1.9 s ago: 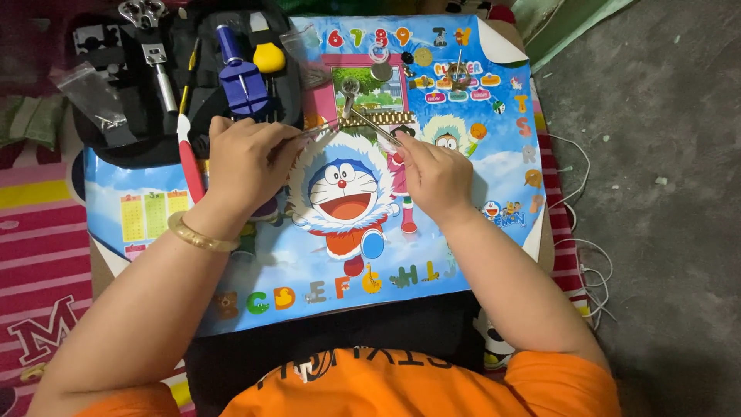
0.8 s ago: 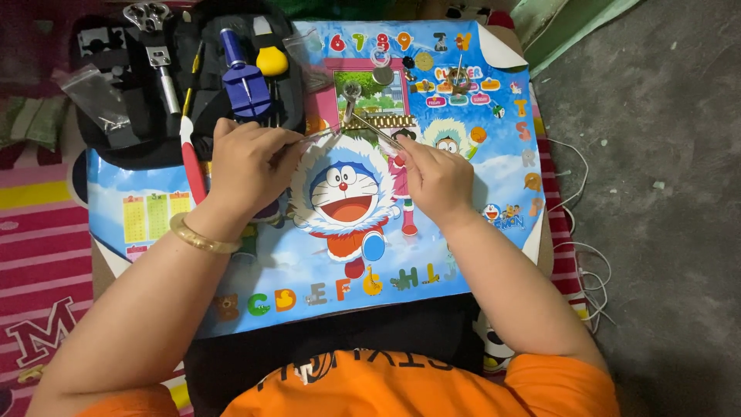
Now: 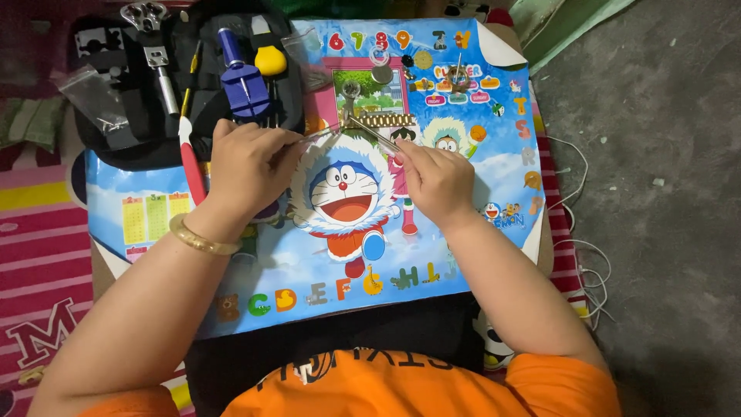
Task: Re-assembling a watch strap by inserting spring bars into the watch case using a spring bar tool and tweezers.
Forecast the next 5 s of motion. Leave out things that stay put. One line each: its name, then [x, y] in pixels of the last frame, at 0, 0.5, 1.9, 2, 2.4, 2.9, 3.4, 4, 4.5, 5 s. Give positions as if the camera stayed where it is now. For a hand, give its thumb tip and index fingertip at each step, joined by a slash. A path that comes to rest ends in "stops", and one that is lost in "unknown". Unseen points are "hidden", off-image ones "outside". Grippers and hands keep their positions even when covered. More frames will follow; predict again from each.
small watchmaker's hammer: [379, 137] [379, 135] [384, 135] [388, 132] [427, 137] [453, 129] [450, 130] [433, 132] [387, 136] [384, 135]
right hand: [402, 154]/[397, 143] [403, 154]/[399, 146] [409, 152]/[409, 151] [411, 152]/[412, 151] [444, 143]/[444, 146] [474, 138]/[478, 144] [470, 140]/[474, 144] [449, 139]/[447, 145] [412, 149]/[413, 149] [408, 148]/[409, 148]

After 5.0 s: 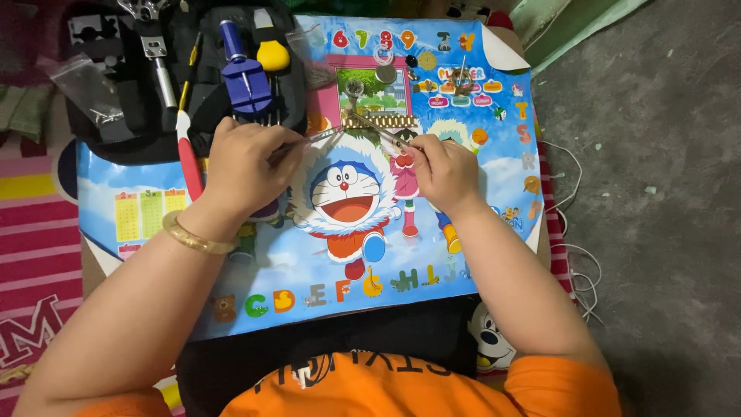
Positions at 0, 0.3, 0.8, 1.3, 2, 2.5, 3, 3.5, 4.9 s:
small watchmaker's hammer: [388, 134] [385, 132] [401, 138] [488, 104] [521, 100] [496, 87] [441, 107] [410, 125] [391, 133]
metal tweezers: [316, 137] [316, 137] [314, 138] [315, 140] [327, 164] [327, 169] [328, 159] [313, 134] [316, 136]
left hand: [301, 146]/[299, 141] [299, 146]/[298, 140] [297, 147]/[298, 142] [300, 150]/[300, 146] [313, 169]/[310, 163] [315, 172]/[312, 167] [310, 164]/[311, 160] [298, 145]/[298, 139] [299, 147]/[301, 141]
right hand: [411, 148]/[413, 148] [414, 148]/[414, 148] [418, 147]/[420, 150] [484, 138]/[479, 139] [509, 140]/[498, 141] [504, 129]/[488, 134] [469, 132]/[461, 138] [442, 144]/[439, 157] [420, 148]/[420, 154]

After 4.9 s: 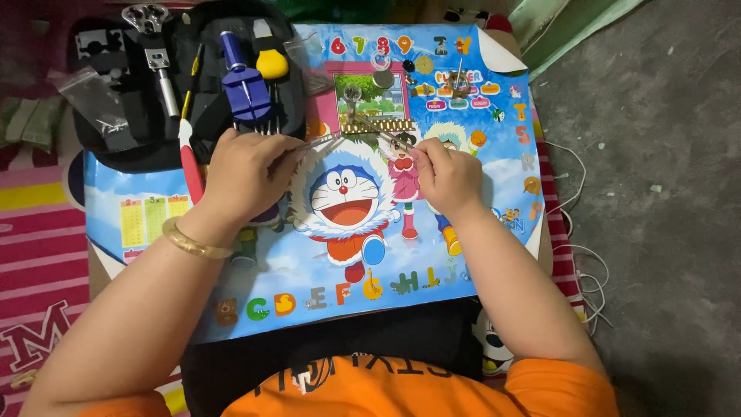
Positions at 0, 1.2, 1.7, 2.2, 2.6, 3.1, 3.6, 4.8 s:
small watchmaker's hammer: [389, 137] [388, 137] [385, 138] [391, 141] [425, 121] [453, 126] stops
right hand: [418, 151]/[418, 157] [417, 151]/[420, 159] [417, 151]/[419, 159] [417, 151]/[421, 160] [452, 138]/[456, 151] [478, 132]/[490, 154] [475, 135]/[489, 157] [484, 131]/[496, 156]

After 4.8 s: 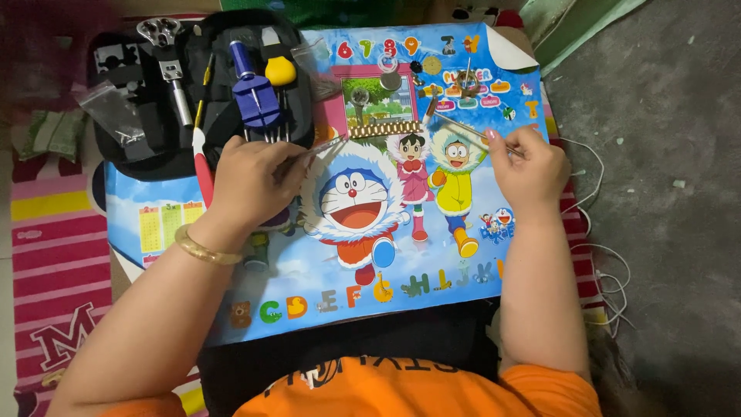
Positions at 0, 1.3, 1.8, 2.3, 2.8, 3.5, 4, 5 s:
small watchmaker's hammer: [465, 129] [459, 124] [461, 122] [417, 154] [412, 152] [394, 142] [396, 142] [464, 128]
metal tweezers: [321, 147] [322, 146] [323, 146] [340, 164] [340, 168] [340, 168] [340, 168] [323, 148]
left hand: [304, 160]/[304, 153] [307, 161]/[307, 152] [307, 162]/[310, 153] [320, 171]/[323, 164] [322, 175]/[322, 169] [321, 174]/[322, 171] [320, 174]/[321, 169] [309, 159]/[307, 151]
right hand: [494, 131]/[507, 156] [483, 133]/[497, 156] [486, 131]/[498, 156] [431, 160]/[435, 159] [427, 156]/[431, 158] [426, 157]/[429, 161] [430, 157]/[431, 161] [484, 138]/[498, 148]

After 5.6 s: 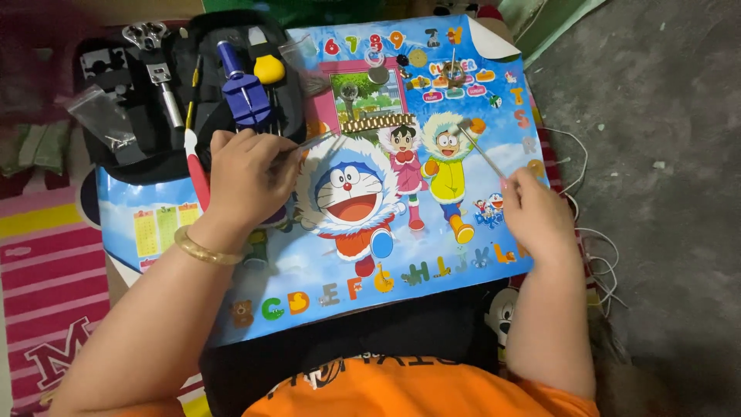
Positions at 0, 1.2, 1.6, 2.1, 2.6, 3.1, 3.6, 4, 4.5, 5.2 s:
small watchmaker's hammer: [486, 158] [443, 149] [440, 146] [507, 179] [464, 202] [483, 201] [502, 189] [505, 185] [471, 156] [475, 161]
metal tweezers: [311, 141] [312, 149] [315, 149] [317, 151] [320, 151] [328, 164] [328, 175] [329, 178] [334, 174] [332, 172]
left hand: [299, 151]/[292, 150] [300, 160]/[297, 157] [301, 160]/[298, 157] [305, 164]/[302, 158] [304, 165]/[303, 160] [312, 172]/[312, 169] [314, 178]/[315, 175] [315, 183]/[316, 180] [316, 178]/[318, 176] [313, 178]/[318, 173]
right hand: [505, 183]/[508, 197] [453, 175]/[452, 174] [456, 174]/[454, 172] [498, 196]/[479, 197] [454, 226]/[429, 220] [466, 243]/[441, 238] [491, 231]/[491, 234] [507, 228]/[513, 238] [502, 193]/[491, 208] [491, 206]/[475, 212]

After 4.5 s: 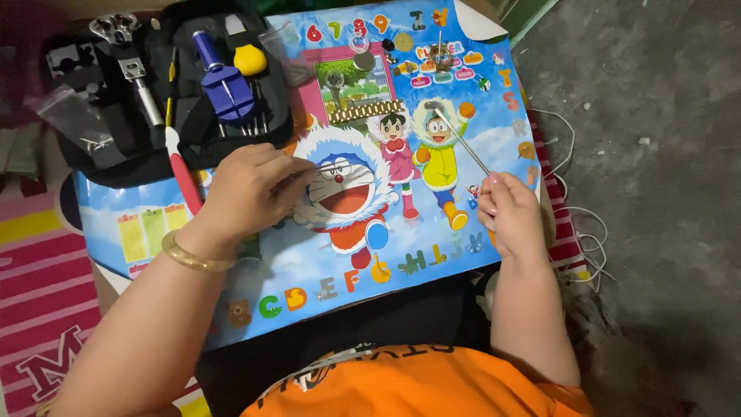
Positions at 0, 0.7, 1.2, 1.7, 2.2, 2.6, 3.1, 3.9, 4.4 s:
small watchmaker's hammer: [462, 141] [467, 147] [460, 156] [435, 137] [446, 117] [432, 124] [436, 125] [434, 115] [425, 123]
right hand: [494, 178]/[484, 193] [484, 191]/[468, 198] [472, 187]/[452, 185] [453, 183]/[446, 188] [456, 164]/[460, 171] [450, 164]/[454, 179] [456, 163]/[459, 180] [452, 156]/[453, 172] [444, 159]/[447, 173]

